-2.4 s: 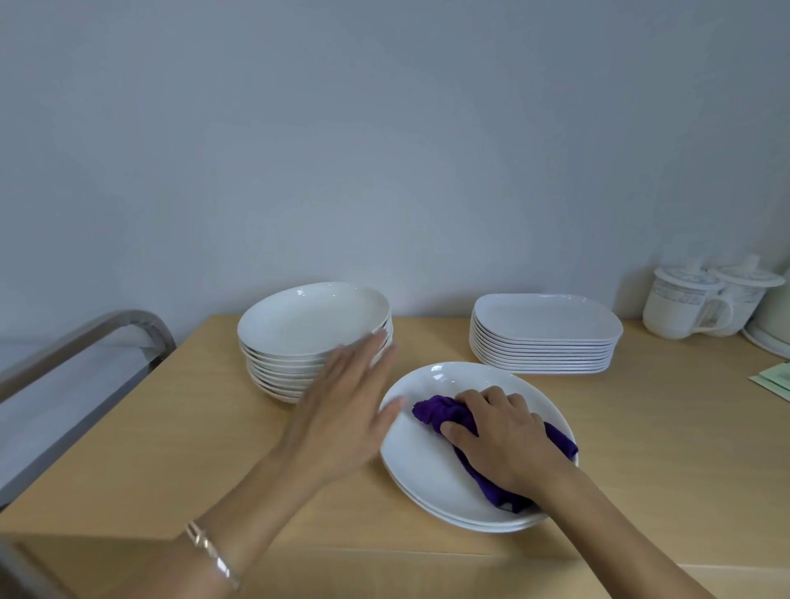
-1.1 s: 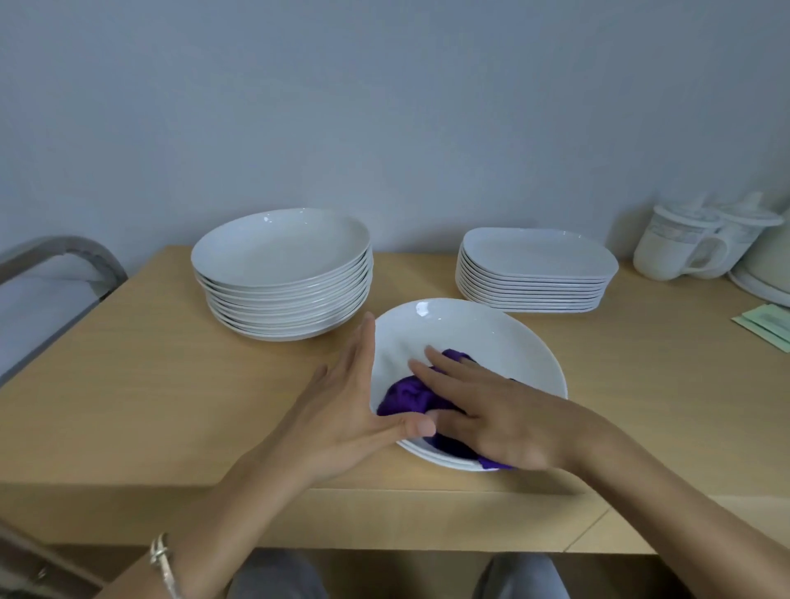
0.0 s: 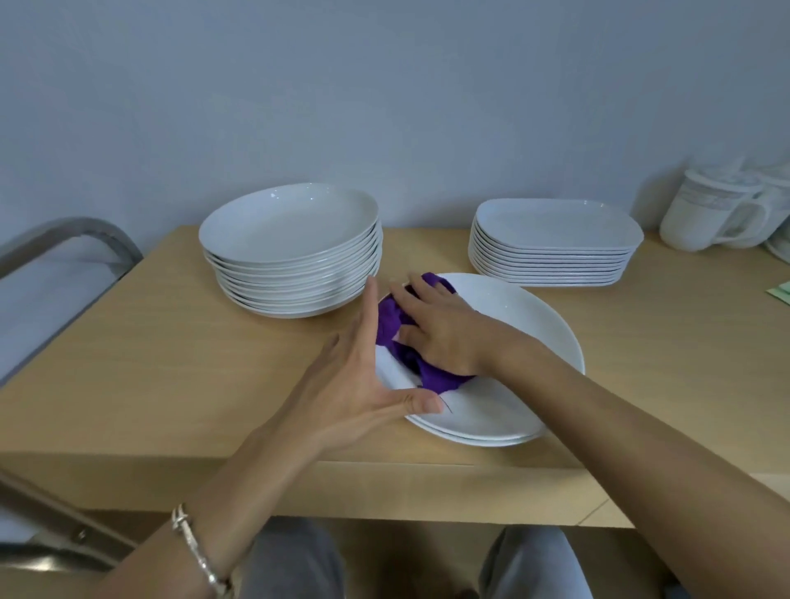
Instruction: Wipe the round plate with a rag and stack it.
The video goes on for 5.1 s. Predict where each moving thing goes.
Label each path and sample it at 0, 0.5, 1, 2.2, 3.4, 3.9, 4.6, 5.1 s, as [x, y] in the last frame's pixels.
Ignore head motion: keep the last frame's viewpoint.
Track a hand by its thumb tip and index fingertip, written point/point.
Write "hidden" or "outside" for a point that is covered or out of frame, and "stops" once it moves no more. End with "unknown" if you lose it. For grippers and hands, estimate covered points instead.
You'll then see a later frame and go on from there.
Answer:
purple rag: [405, 340] [454, 392] [484, 325] [537, 302] [507, 292] [467, 321] [451, 306] [414, 290]
round white plate: [479, 356] [479, 356] [479, 356] [473, 356] [465, 328] [455, 349] stops
left hand: [457, 414]/[368, 262] [452, 412]/[379, 265] [453, 411]/[379, 263] [503, 432]/[495, 420] [357, 288]/[397, 278] [363, 304]/[389, 294] [445, 442]/[378, 281] [445, 437]/[404, 272]
right hand: [393, 328]/[390, 285] [446, 401]/[420, 350] [462, 305]/[471, 263] [522, 256]/[511, 252] [490, 246]/[482, 219] [454, 286]/[447, 260] [438, 288]/[440, 257] [371, 253]/[372, 250]

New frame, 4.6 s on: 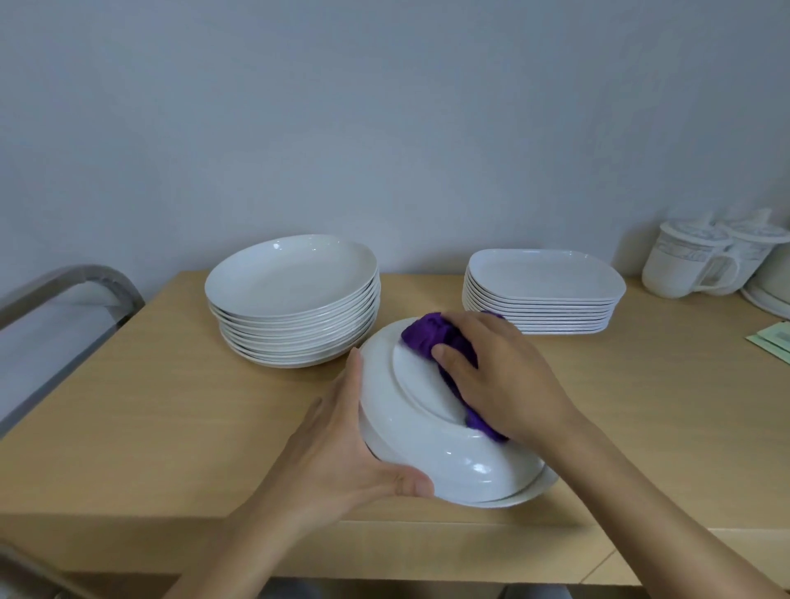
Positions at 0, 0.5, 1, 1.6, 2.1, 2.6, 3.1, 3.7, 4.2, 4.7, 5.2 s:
purple rag: [447, 358] [411, 342] [516, 362] [380, 399] [421, 339] [459, 383] [483, 375] [462, 375] [520, 385] [489, 421] [476, 414]
round white plate: [449, 408] [455, 412] [457, 405] [460, 388] [460, 403] [459, 402] [460, 403] [457, 401] [440, 386] [328, 199] [296, 253]
left hand: [444, 500]/[377, 334] [443, 494]/[402, 329] [446, 492]/[409, 349] [405, 490]/[308, 321] [453, 488]/[388, 316] [442, 479]/[381, 328] [447, 485]/[398, 341] [396, 384]/[365, 335] [395, 357]/[399, 320] [314, 214]/[324, 191] [317, 276]/[326, 263]
right hand: [434, 342]/[435, 311] [370, 308]/[370, 303] [506, 341]/[499, 335] [372, 409]/[373, 375] [406, 290]/[416, 291] [437, 383]/[428, 346] [466, 340]/[467, 311] [445, 332]/[446, 308] [509, 326]/[492, 321] [472, 376]/[466, 387] [461, 383]/[453, 363]

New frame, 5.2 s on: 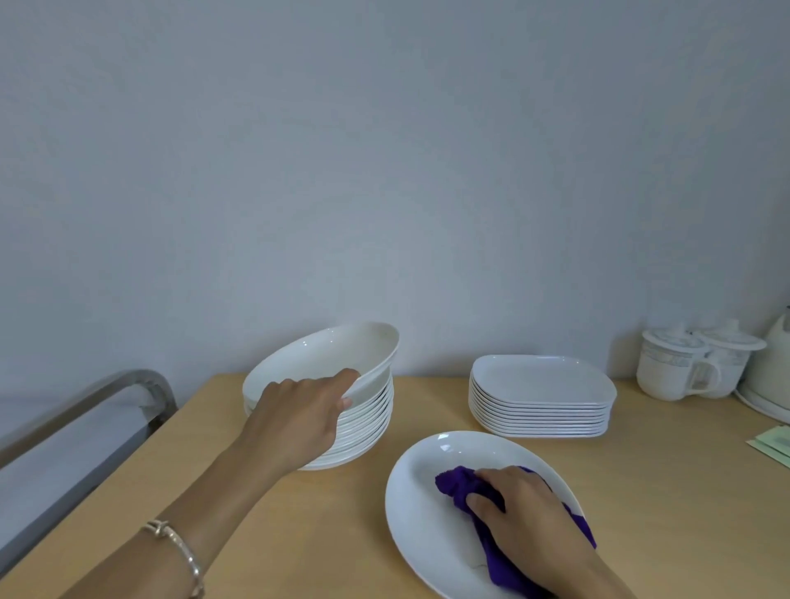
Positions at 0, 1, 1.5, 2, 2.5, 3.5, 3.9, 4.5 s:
purple rag: [484, 519] [487, 522] [435, 532] [474, 458] [470, 534] [456, 543] [480, 480] [440, 512]
left hand: [342, 384]/[349, 372] [363, 406]/[346, 387] [459, 579]/[388, 445] [456, 570]/[395, 464] [455, 584]/[402, 452] [454, 587]/[387, 458] [448, 580]/[396, 467] [454, 585]/[395, 462]
right hand: [468, 485]/[461, 465] [466, 488]/[460, 460] [422, 547]/[400, 496] [456, 453]/[462, 420] [439, 558]/[421, 497] [426, 556]/[407, 505] [450, 466]/[455, 424] [410, 523]/[405, 491]

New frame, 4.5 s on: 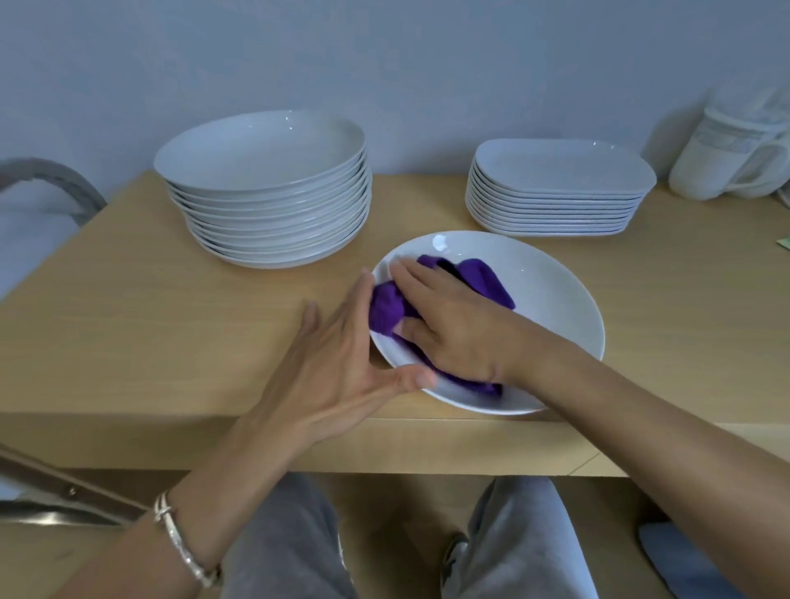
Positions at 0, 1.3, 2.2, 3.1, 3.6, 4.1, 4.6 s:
purple rag: [426, 309] [499, 282] [657, 248] [482, 304] [482, 307] [474, 307] [458, 282]
round white plate: [486, 321] [486, 321] [507, 224] [471, 327] [465, 331] [468, 332] [469, 337]
left hand: [441, 375]/[372, 258] [437, 361]/[371, 267] [571, 208]/[543, 262] [389, 295]/[408, 301] [397, 287]/[380, 317] [437, 350]/[401, 307] [441, 385]/[400, 288]
right hand: [391, 319]/[385, 289] [452, 266]/[465, 225] [661, 173]/[651, 145] [458, 262]/[452, 253] [452, 265]/[443, 239] [449, 270]/[443, 242] [430, 257]/[428, 233]

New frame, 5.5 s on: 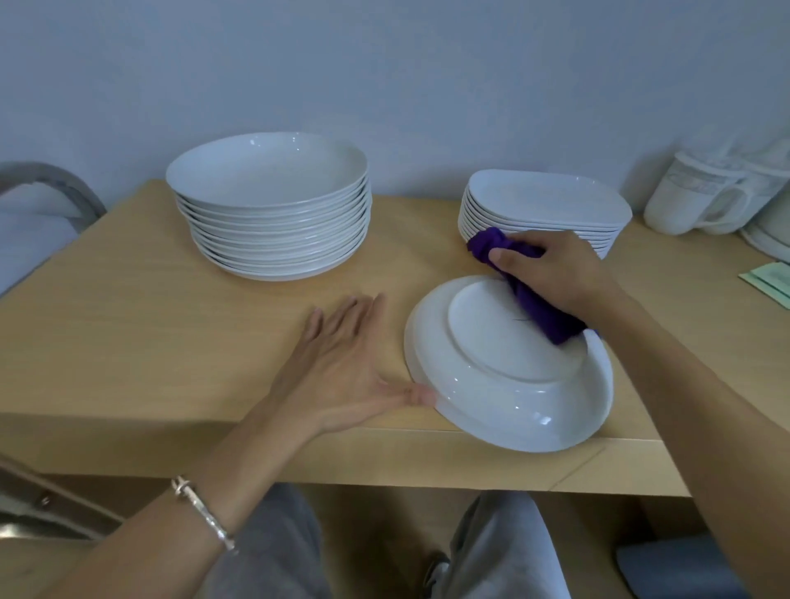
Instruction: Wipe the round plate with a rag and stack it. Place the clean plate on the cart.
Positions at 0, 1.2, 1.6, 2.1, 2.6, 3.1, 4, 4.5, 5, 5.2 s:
purple rag: [528, 290] [452, 352] [401, 344] [419, 295] [510, 292] [516, 333] [449, 198] [393, 203] [384, 208] [393, 215]
round white plate: [507, 361] [456, 335] [456, 335] [453, 336] [461, 333] [449, 373] [319, 65] [281, 136] [276, 160] [276, 159]
left hand: [441, 397]/[383, 286] [426, 409]/[372, 291] [419, 376]/[336, 239] [428, 385]/[432, 307] [421, 387]/[432, 309] [410, 443]/[408, 360] [212, 85]/[201, 51] [191, 152]/[204, 147] [166, 172]/[185, 147] [161, 146]/[166, 117]
right hand: [493, 247]/[491, 248] [414, 339]/[417, 319] [368, 286]/[371, 278] [383, 248]/[385, 239] [483, 245]/[477, 246] [493, 285]/[489, 275] [450, 108]/[424, 149] [377, 141]/[369, 164] [369, 147]/[373, 172] [375, 159]/[376, 182]

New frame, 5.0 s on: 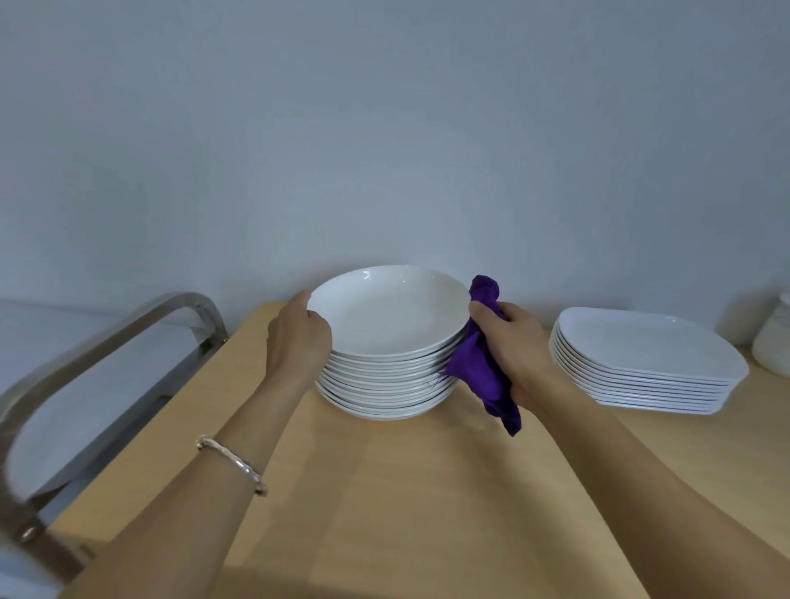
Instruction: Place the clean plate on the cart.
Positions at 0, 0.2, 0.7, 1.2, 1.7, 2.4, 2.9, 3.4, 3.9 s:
purple rag: [484, 358] [494, 365] [532, 454] [542, 442] [545, 209] [266, 106] outside outside outside
left hand: [299, 322]/[311, 296] [300, 304]/[303, 277] [509, 416]/[515, 391] [543, 408]/[554, 403] [558, 174]/[566, 126] [241, 55]/[241, 48] outside outside outside
right hand: [472, 305]/[473, 324] [478, 316]/[477, 334] [510, 401]/[504, 391] [520, 387]/[515, 378] [539, 168]/[527, 171] [245, 34]/[267, 53] outside outside outside

